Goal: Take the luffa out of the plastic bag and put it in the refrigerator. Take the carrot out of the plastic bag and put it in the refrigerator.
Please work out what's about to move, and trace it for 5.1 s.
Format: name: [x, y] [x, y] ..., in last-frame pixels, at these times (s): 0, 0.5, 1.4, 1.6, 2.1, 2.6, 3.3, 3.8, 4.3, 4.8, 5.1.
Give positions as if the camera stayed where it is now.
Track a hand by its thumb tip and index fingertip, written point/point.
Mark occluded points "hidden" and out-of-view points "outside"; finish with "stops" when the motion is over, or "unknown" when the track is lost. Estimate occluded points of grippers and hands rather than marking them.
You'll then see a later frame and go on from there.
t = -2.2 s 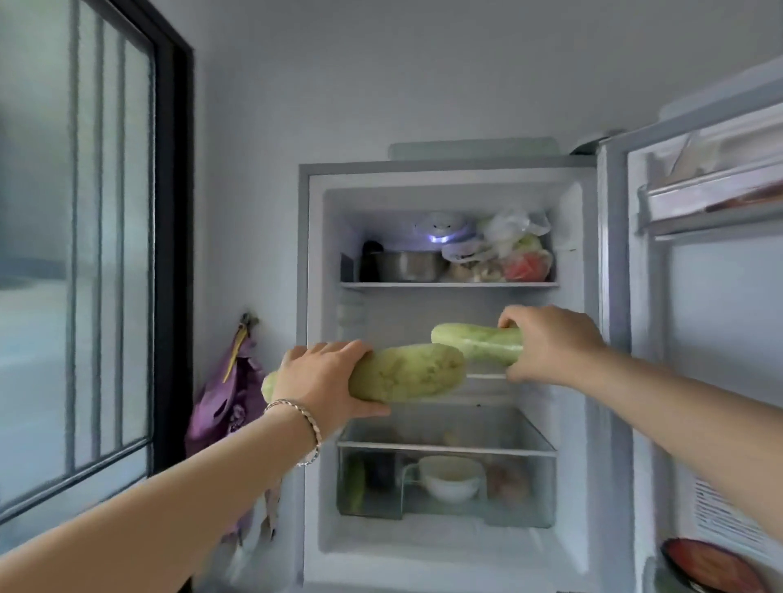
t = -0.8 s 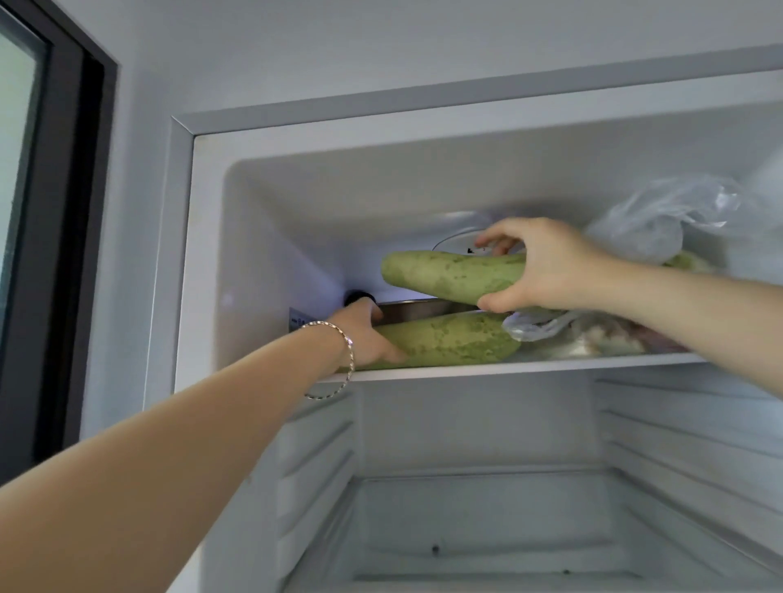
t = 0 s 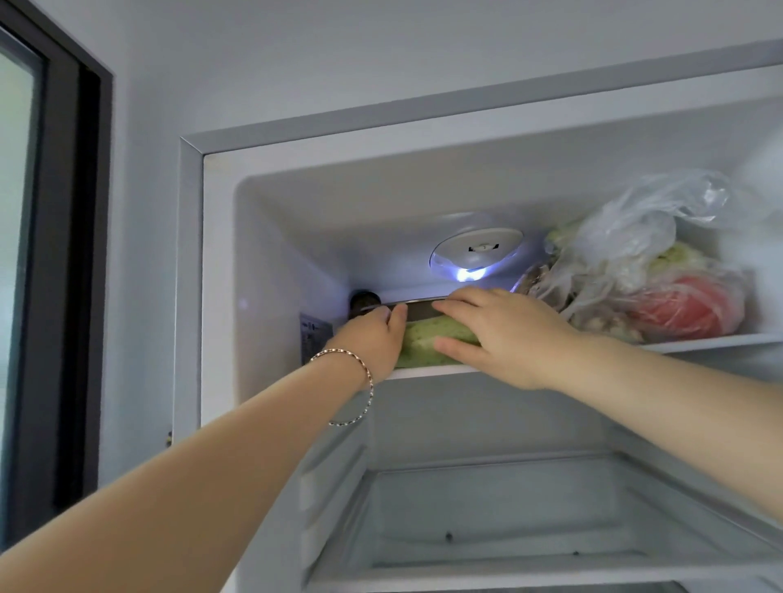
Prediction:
left hand: [396, 305]/[392, 323] [304, 393]/[310, 410] unknown
right hand: [428, 335]/[424, 295] [410, 426]/[412, 430] unknown

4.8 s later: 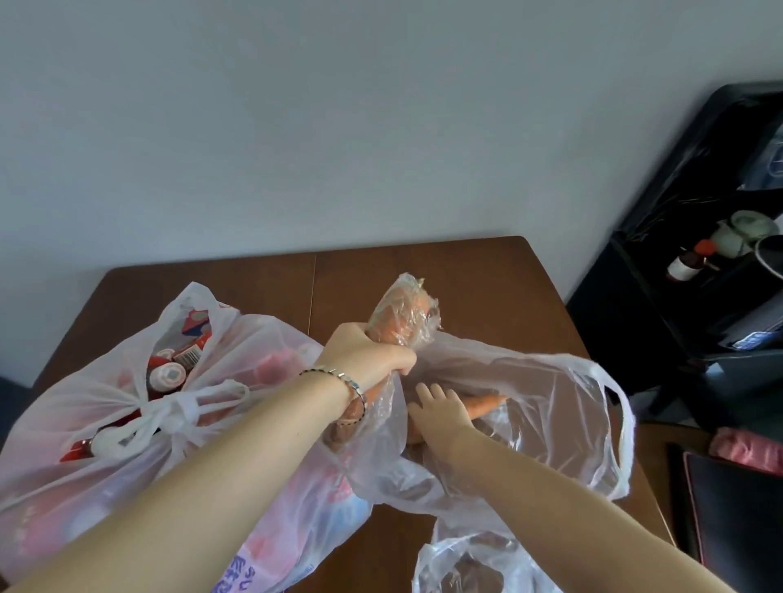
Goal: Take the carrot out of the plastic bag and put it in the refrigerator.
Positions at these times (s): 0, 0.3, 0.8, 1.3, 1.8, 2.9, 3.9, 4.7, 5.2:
plastic-wrapped carrot: [379, 357] [382, 364] [409, 271] hidden hidden hidden hidden hidden hidden
unwrapped carrot: [455, 411] [444, 424] [609, 324] hidden hidden hidden hidden hidden hidden
clear plastic bag: [495, 428] [484, 441] [455, 382] [420, 394] hidden hidden hidden hidden hidden
left hand: [407, 366]/[398, 359] [409, 374]/[398, 370] [447, 297]/[428, 302] outside unknown
right hand: [420, 419]/[411, 395] [436, 434]/[420, 401] [573, 349]/[617, 297] unknown

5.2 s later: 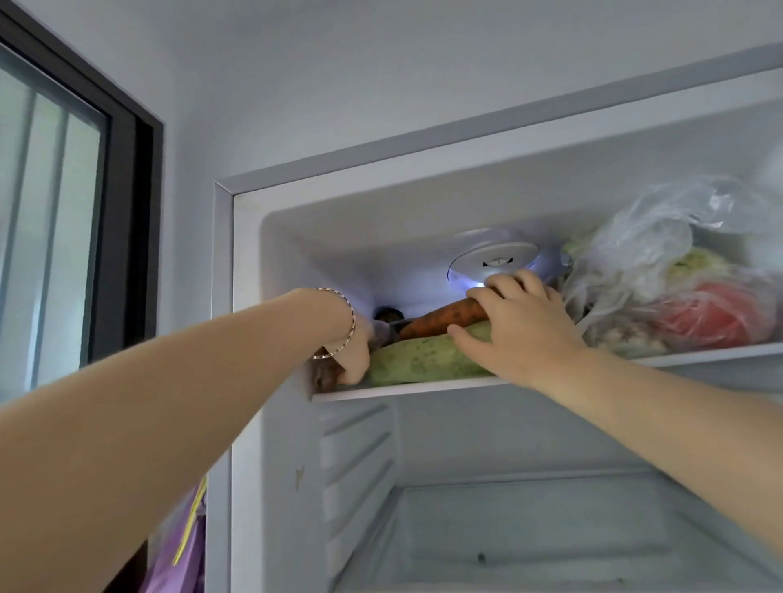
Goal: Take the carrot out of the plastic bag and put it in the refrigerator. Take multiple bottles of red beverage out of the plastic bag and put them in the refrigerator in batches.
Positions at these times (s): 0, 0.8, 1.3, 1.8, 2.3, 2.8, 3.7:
plastic-wrapped carrot: [349, 358] [361, 343] [338, 394] hidden hidden hidden hidden
left hand: [338, 382]/[358, 360] [354, 343]/[350, 347] unknown
right hand: [446, 324]/[461, 288] [419, 343]/[440, 341] unknown

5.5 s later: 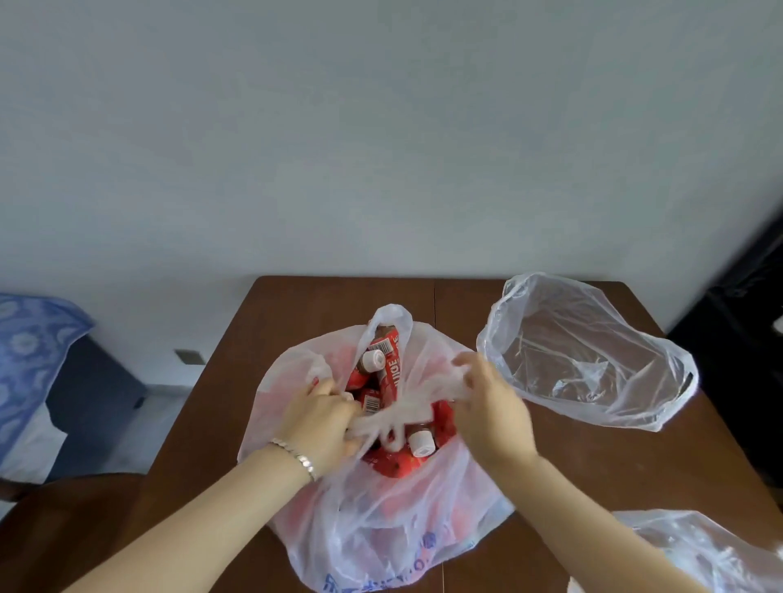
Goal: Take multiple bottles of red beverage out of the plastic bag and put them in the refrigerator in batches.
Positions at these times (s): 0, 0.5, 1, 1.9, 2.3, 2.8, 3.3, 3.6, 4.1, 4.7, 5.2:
red juice bottle with white cap: hidden [308, 419] [308, 419] [308, 419] [308, 419] [308, 419] [308, 419] [317, 400] [331, 372] hidden hidden
red juice bottle with white cap: [394, 460] [394, 460] [388, 469] [377, 488] [371, 466] [385, 475] [380, 492] [357, 488] [367, 417] hidden hidden
red juice bottle with white cap: [398, 385] [398, 385] [398, 385] [412, 397] [442, 474] [427, 504] [427, 503] [427, 503] [428, 502] hidden hidden

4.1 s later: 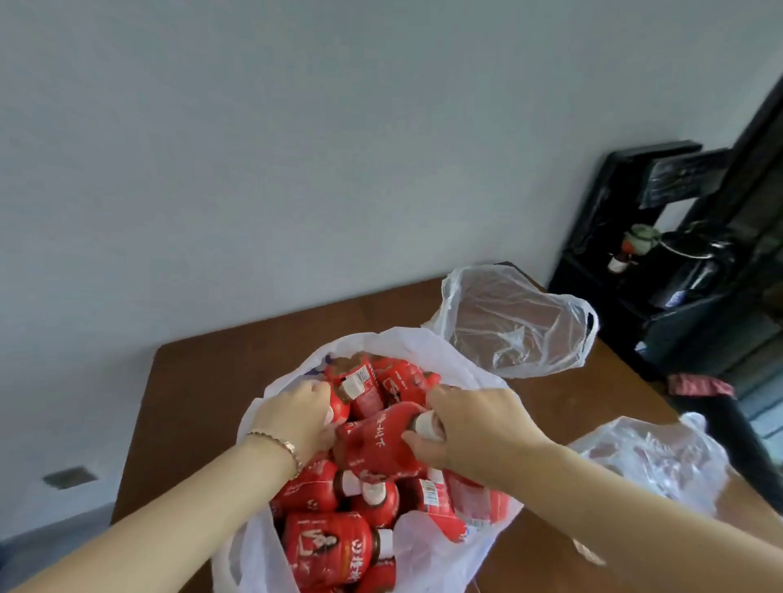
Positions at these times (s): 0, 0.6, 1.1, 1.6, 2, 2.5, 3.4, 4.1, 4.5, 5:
red juice bottle with white cap: [333, 411] outside hidden hidden hidden hidden hidden hidden hidden hidden
red juice bottle with white cap: [383, 441] outside hidden hidden hidden hidden hidden hidden hidden hidden
red juice bottle with white cap: [475, 492] outside hidden hidden hidden hidden hidden hidden hidden hidden
left hand: [325, 404]/[323, 392] outside unknown
right hand: [397, 425]/[437, 417] outside unknown

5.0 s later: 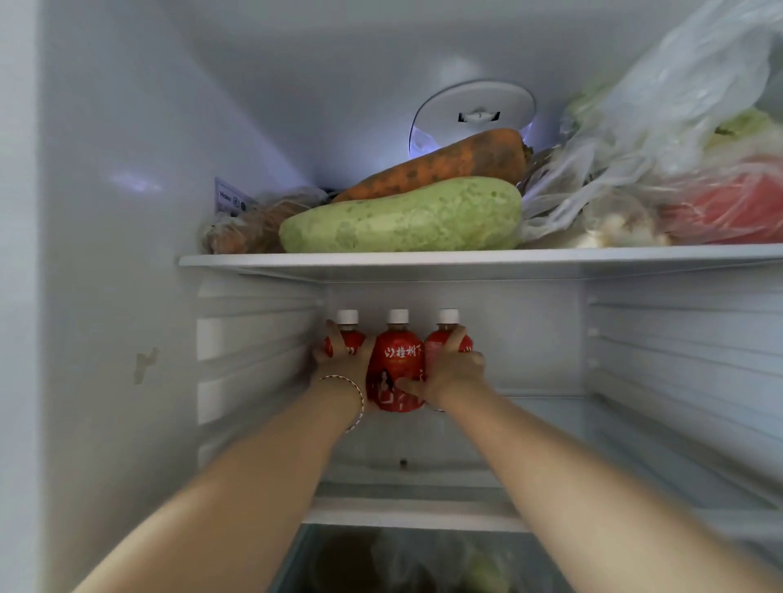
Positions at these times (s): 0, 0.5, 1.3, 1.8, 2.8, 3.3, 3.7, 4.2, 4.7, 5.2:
red juice bottle with white cap: [346, 355] [344, 353] [366, 494] hidden hidden hidden hidden hidden hidden hidden
red juice bottle with white cap: [398, 363] [395, 361] [471, 485] hidden hidden hidden hidden hidden hidden hidden
red juice bottle with white cap: [449, 357] [445, 356] [571, 483] hidden hidden hidden hidden hidden hidden hidden
left hand: [384, 402]/[374, 337] [368, 388]/[366, 347] unknown
right hand: [392, 383]/[453, 326] [414, 392]/[474, 329] unknown

